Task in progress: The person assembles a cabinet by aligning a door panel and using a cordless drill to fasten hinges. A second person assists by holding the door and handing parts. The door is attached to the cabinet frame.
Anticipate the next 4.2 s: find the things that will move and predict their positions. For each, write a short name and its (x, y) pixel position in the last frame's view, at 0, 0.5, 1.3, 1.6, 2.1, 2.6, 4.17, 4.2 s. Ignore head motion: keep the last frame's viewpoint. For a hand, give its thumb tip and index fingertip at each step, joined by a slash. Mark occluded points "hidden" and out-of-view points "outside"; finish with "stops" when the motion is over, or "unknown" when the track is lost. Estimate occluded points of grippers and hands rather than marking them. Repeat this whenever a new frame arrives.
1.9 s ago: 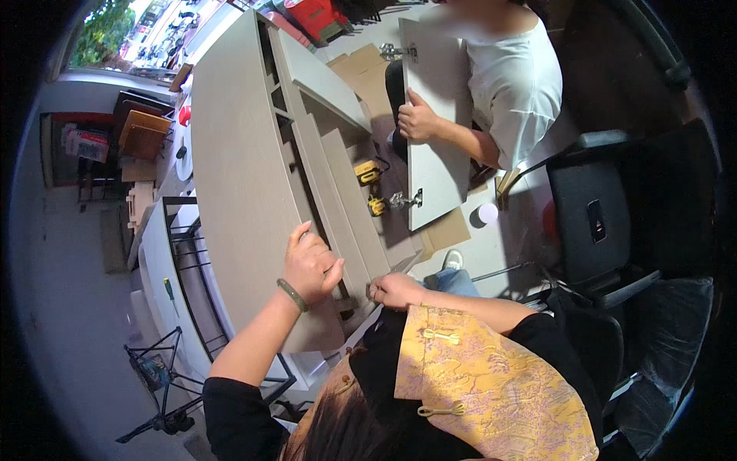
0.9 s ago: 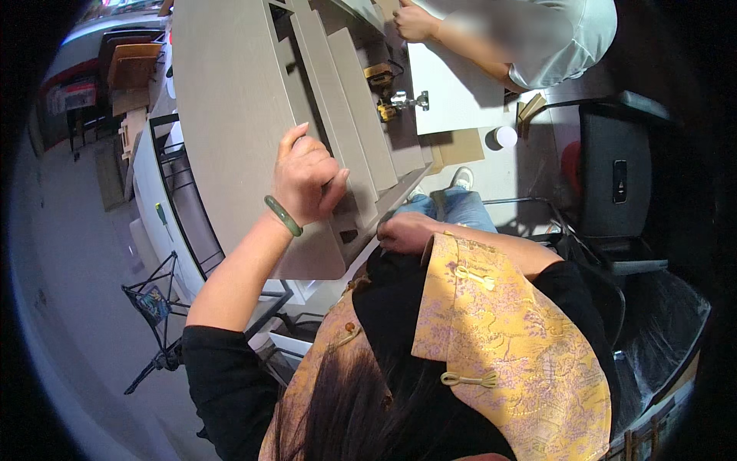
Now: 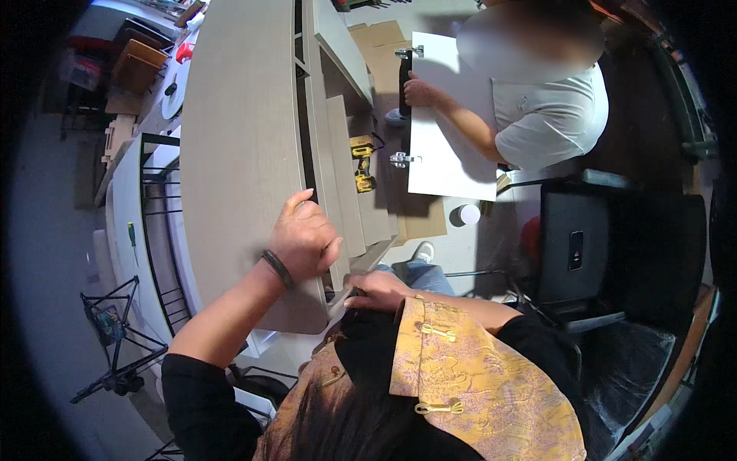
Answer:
right hand: (349, 304)/(352, 290) (356, 255)/(364, 258) (371, 229)/(374, 222) (320, 303)/(340, 298) (316, 301)/(334, 293) (316, 301)/(338, 294) stops

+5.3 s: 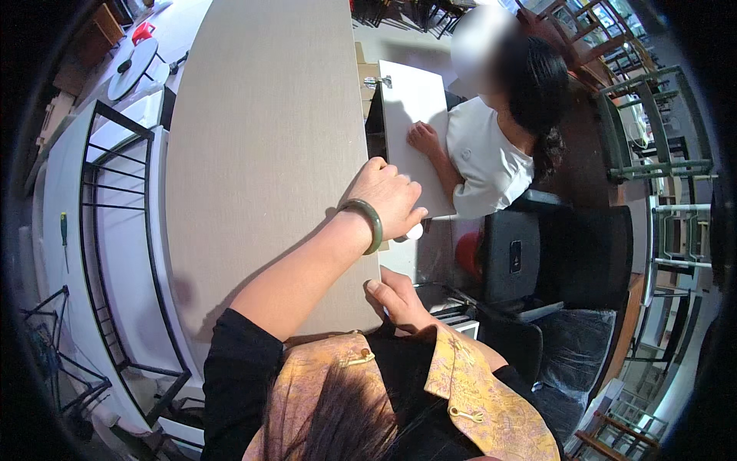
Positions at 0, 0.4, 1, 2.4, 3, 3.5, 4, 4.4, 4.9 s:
left hand: (419, 211)/(399, 201) (424, 204)/(406, 194) (418, 201)/(404, 188) (349, 142)/(327, 101) (330, 144)/(318, 104) (333, 148)/(319, 107) (336, 144)/(324, 105) (330, 140)/(319, 100) (344, 138)/(333, 98)
right hand: (369, 282)/(367, 292) (372, 267)/(366, 278) (364, 260)/(360, 276) (344, 267)/(355, 268) (338, 275)/(349, 274) (340, 275)/(352, 276) (345, 268)/(362, 274) (390, 254)/(394, 265) (417, 268)/(417, 280)

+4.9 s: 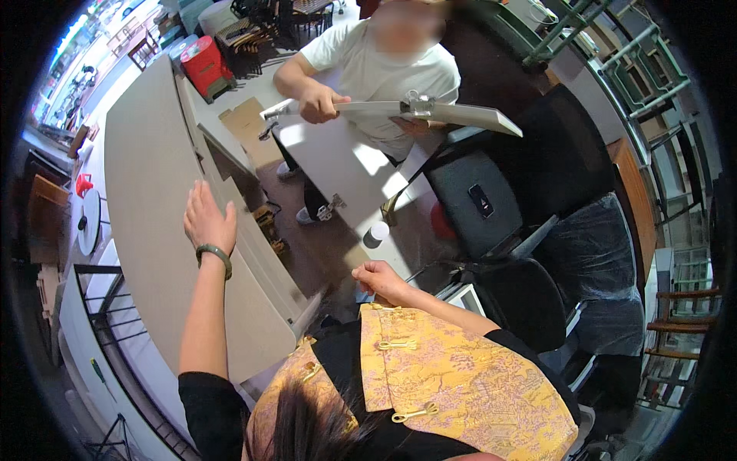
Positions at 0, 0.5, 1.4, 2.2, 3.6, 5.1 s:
small metal screw: hidden (356, 288) (376, 241) (386, 273) (384, 295) hidden
right hand: (353, 271)/(361, 281) (356, 285)/(358, 291) (393, 224)/(384, 233) (388, 265)/(386, 266) (381, 286)/(378, 285) (317, 321)/(305, 309)

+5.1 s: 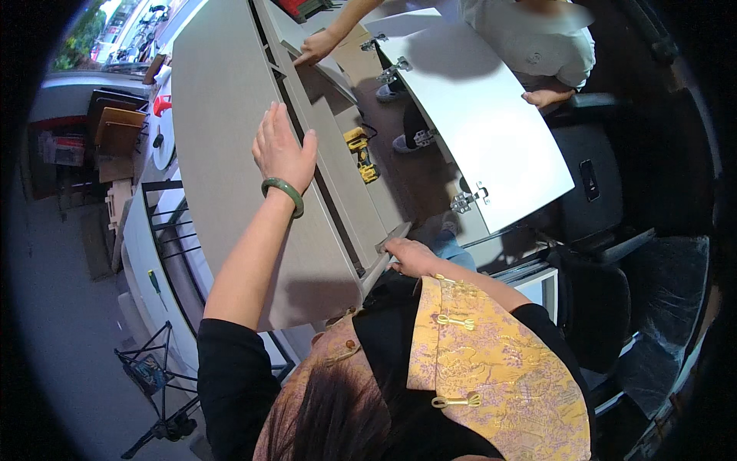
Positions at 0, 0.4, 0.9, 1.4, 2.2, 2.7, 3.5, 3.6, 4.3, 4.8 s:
left hand: (308, 135)/(280, 106) (305, 136)/(279, 106) (304, 137)/(278, 108) (303, 143)/(280, 111) (301, 143)/(279, 111) (302, 144)/(281, 112) (301, 141)/(267, 104) (296, 139)/(256, 109) (305, 143)/(264, 110) (304, 138)/(264, 104)
right hand: (392, 266)/(383, 250) (390, 267)/(384, 250) (397, 260)/(397, 249) (410, 242)/(413, 236) (416, 242)/(419, 235) (416, 233)/(420, 227) (332, 103)/(321, 81) (327, 97)/(313, 79) (317, 85)/(313, 86) (417, 200)/(415, 197)

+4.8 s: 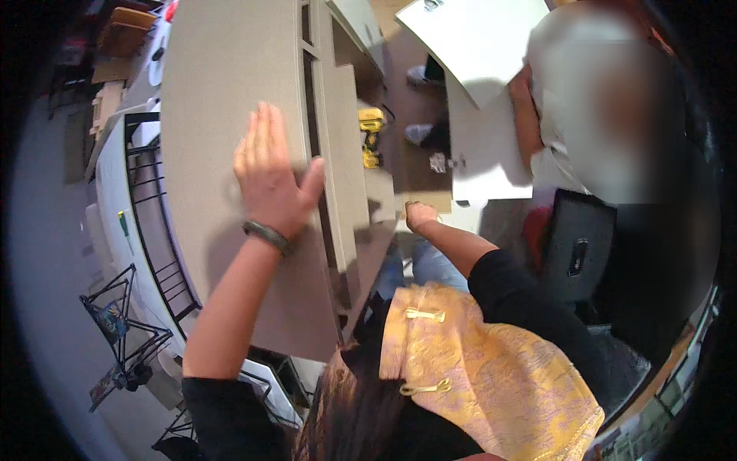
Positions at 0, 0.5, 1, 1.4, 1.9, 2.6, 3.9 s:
left hand: (316, 165)/(274, 110) (305, 158)/(269, 106) (306, 161)/(268, 108) (307, 157)/(268, 105) (308, 138)/(269, 93) (308, 128)/(271, 86) (310, 129)/(271, 86)
right hand: (411, 213)/(410, 208) (435, 188)/(434, 174) (434, 186)/(435, 177) (434, 191)/(434, 187) (445, 260)/(445, 258) (459, 276)/(462, 272) (462, 273)/(465, 271)

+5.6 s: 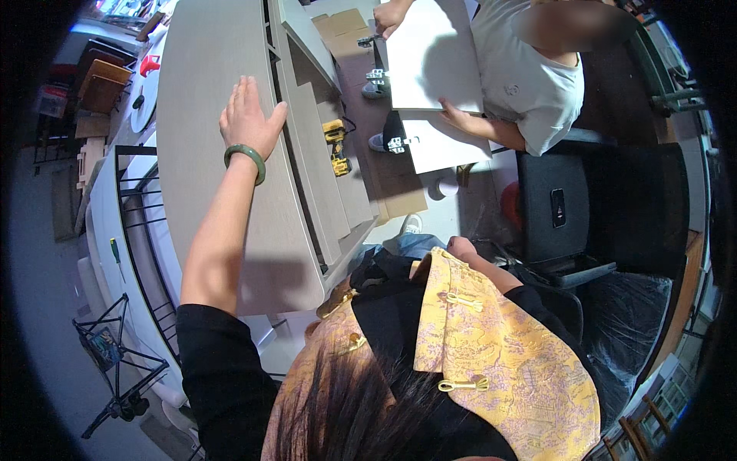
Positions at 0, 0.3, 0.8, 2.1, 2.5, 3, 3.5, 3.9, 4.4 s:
right hand: (447, 248)/(448, 247) (448, 248)/(448, 247) (449, 247)/(449, 247) (425, 226)/(429, 228) (421, 222)/(426, 222) (426, 230)/(430, 229) stops

